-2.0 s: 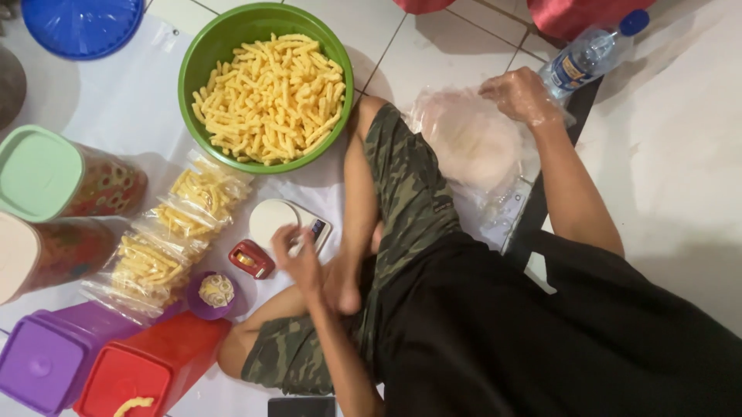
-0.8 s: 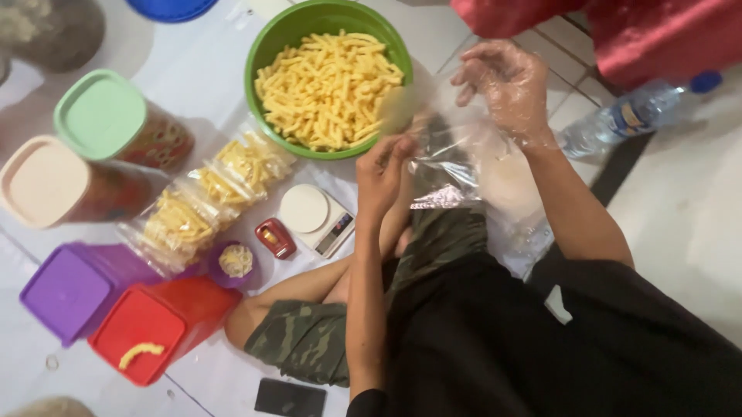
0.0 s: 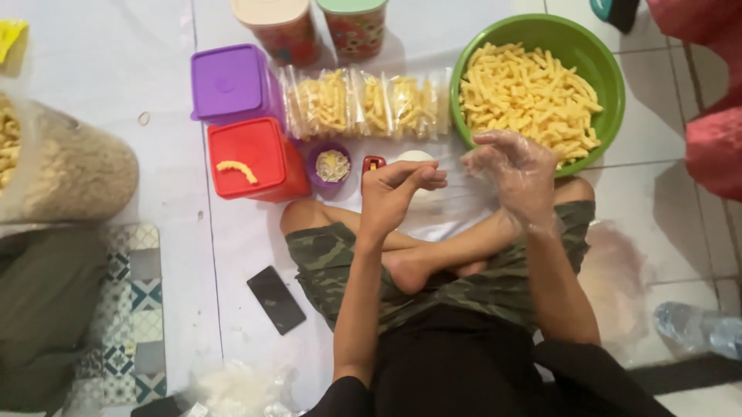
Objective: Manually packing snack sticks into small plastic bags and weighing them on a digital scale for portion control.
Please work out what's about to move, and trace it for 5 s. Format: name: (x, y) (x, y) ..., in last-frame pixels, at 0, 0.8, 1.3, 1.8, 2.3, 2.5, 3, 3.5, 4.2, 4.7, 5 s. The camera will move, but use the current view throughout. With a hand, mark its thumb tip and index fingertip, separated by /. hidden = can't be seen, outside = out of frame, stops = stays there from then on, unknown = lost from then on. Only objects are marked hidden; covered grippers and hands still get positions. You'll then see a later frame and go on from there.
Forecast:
small clear plastic bag: (454, 191) (448, 205) (450, 222) (440, 185) (451, 178) (449, 176) (424, 180) (415, 173) (418, 175) (408, 191) (405, 201)
left hand: (437, 168)/(439, 162) (450, 192)/(441, 172) (457, 198)/(407, 204) (432, 177)/(406, 187) (458, 231)/(428, 192) (445, 209)/(433, 185) (418, 198)/(416, 189) (408, 192)/(408, 185) (477, 222)/(478, 213) (407, 199)/(390, 181) (379, 190)/(373, 159)
right hand: (469, 154)/(476, 140) (469, 171)/(479, 157) (465, 171)/(444, 178) (442, 180)/(448, 182) (431, 185)/(446, 177) (435, 189)/(452, 184) (431, 196)/(441, 188) (437, 184)/(421, 201) (428, 187)/(442, 159) (421, 194)/(425, 188) (412, 208)/(410, 211)

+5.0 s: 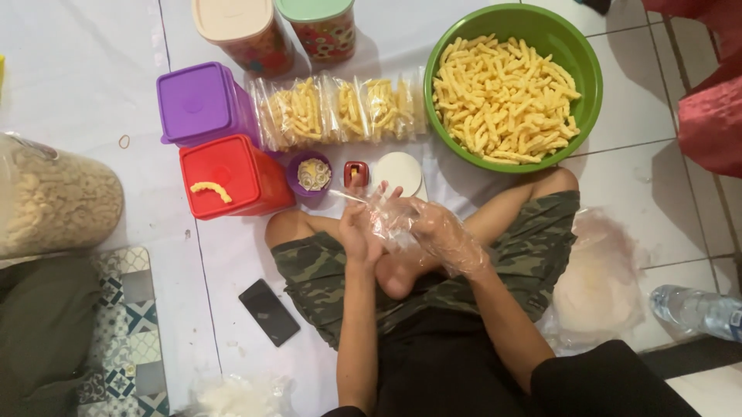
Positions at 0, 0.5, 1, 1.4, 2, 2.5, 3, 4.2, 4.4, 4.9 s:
small clear plastic bag: (388, 214) (387, 214) (379, 211) (370, 203) (365, 193) (376, 199) (359, 205) (359, 199) (357, 201) (372, 209)
left hand: (363, 205)/(355, 173) (355, 210)/(355, 199) (344, 214)/(331, 202) (364, 212)/(377, 173) (379, 218)/(384, 181) (362, 227)/(369, 183) (347, 216)/(377, 185) (334, 193)/(347, 180) (326, 192)/(339, 179) (348, 199)/(368, 178)
right hand: (394, 223)/(393, 226) (409, 200)/(410, 201) (412, 216)/(412, 206) (375, 249)/(375, 220) (383, 216)/(374, 182) (383, 235)/(381, 188) (364, 251)/(373, 198) (389, 239)/(389, 226) (408, 230)/(408, 218) (546, 74)/(567, 50)

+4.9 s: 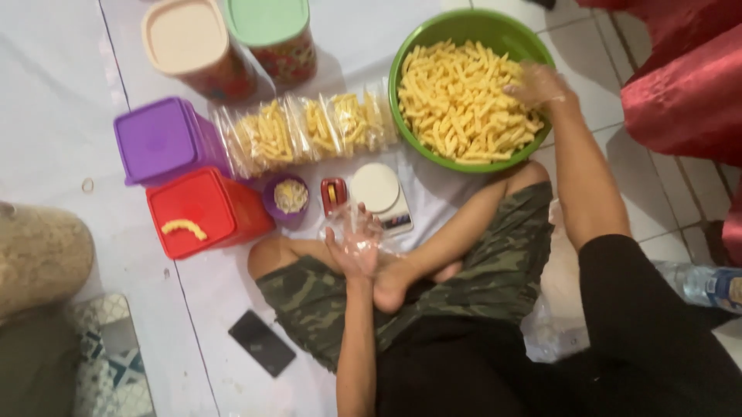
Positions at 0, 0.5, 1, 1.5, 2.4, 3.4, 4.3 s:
small clear plastic bag: (354, 235) (357, 236) (360, 241) (354, 227) (362, 207) (374, 210) (372, 219)
bunch of yellow snack sticks: hidden hidden hidden (484, 77) (399, 210) (380, 213) (367, 219)
left hand: (328, 228)/(347, 205) (328, 229)/(346, 209) (329, 228)/(344, 209) (329, 223)/(347, 204) (338, 203)/(349, 195) (359, 219)/(358, 202) (360, 221)/(373, 205)
right hand: (507, 88)/(524, 64) (482, 87)/(501, 76) (487, 106)/(477, 84) (483, 95)/(471, 68) (411, 221)/(403, 210) (421, 224)/(411, 205) (399, 223)/(410, 219)

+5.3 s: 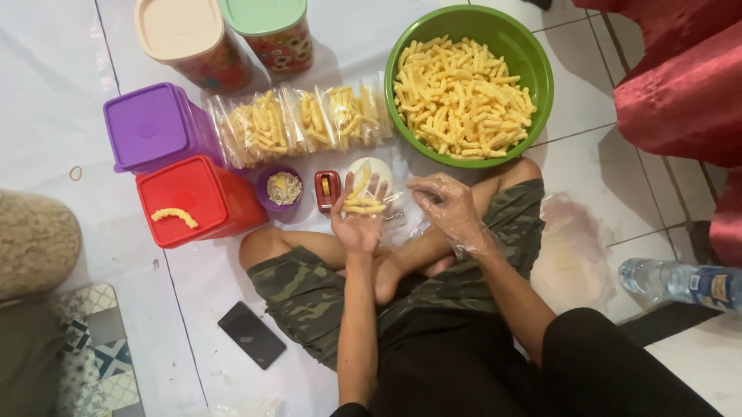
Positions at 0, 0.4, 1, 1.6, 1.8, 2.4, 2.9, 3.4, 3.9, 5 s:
small clear plastic bag: (374, 203) (372, 205) (361, 206) (354, 202) (353, 202) (356, 213) (352, 213) (357, 209) stops
bunch of yellow snack sticks: (363, 199) (360, 200) (351, 209) (346, 211) (345, 212) hidden hidden hidden hidden hidden
bunch of yellow snack sticks: hidden hidden (488, 97) (477, 101) (408, 188) (354, 215) (347, 210) hidden hidden hidden
left hand: (337, 196)/(346, 173) (337, 205)/(342, 182) (318, 210)/(337, 192) (315, 212)/(336, 190) (310, 213)/(338, 196) (313, 210)/(334, 198) (322, 210)/(333, 191) (330, 211)/(343, 191) (326, 210)/(343, 192) (312, 210)/(342, 192)
right hand: (413, 196)/(409, 187) (420, 181)/(421, 163) (486, 103)/(484, 82) (469, 111)/(461, 100) (409, 194)/(395, 178) (384, 219)/(366, 203) (378, 234)/(367, 215) (356, 235)/(344, 223) (359, 233)/(349, 231) (429, 205)/(424, 194)

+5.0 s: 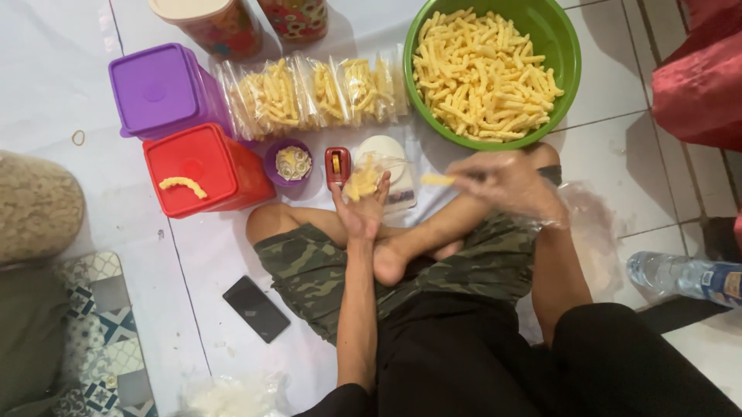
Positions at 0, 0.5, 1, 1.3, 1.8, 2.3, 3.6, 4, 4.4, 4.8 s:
small clear plastic bag: (373, 182) (373, 179) (377, 179) (377, 178) (379, 181) (380, 184) (375, 180) (377, 177) (375, 164) (375, 164)
left hand: (327, 182)/(358, 166) (328, 180)/(357, 164) (329, 179)/(358, 162) (331, 179)/(360, 162) (335, 177)/(363, 162) (335, 180)/(363, 163) (348, 181)/(350, 163) (375, 186)/(361, 165) (339, 184)/(321, 178) (315, 191)/(300, 184)
right hand: (457, 182)/(452, 169) (467, 145)/(467, 137) (487, 119)/(493, 111) (488, 113)/(493, 116) (439, 201)/(436, 188) (469, 133)/(472, 117) (416, 172)/(410, 164) (407, 174)/(423, 145) (414, 160)/(415, 146) (418, 154)/(439, 163)

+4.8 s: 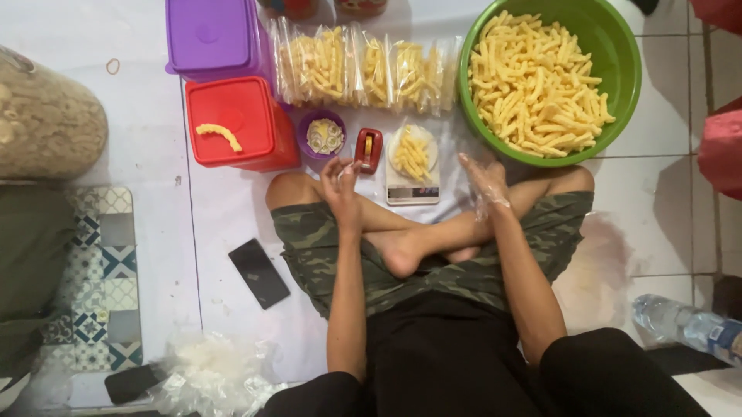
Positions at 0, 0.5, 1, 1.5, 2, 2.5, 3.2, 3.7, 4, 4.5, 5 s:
small clear plastic bag: (413, 154) (413, 154) (413, 154) (420, 155) (402, 174) (404, 175) (406, 177) stops
yellow snack stick: hidden hidden hidden hidden hidden (550, 101) (489, 143) (452, 159) (453, 176) (448, 182) (428, 170)
left hand: (349, 168)/(336, 158) (337, 165)/(331, 157) (340, 165)/(332, 158) (362, 166)/(358, 155) (377, 167)/(384, 159) (380, 167)/(395, 158) stops
right hand: (458, 150)/(475, 164) (470, 156)/(479, 167) (464, 162)/(475, 169) (441, 151)/(440, 149) (465, 164)/(463, 153) (541, 107)/(549, 91) (503, 141)/(511, 126) (458, 163)/(462, 149) (463, 177)/(465, 164) (460, 182)/(456, 168) (445, 180)/(439, 173)

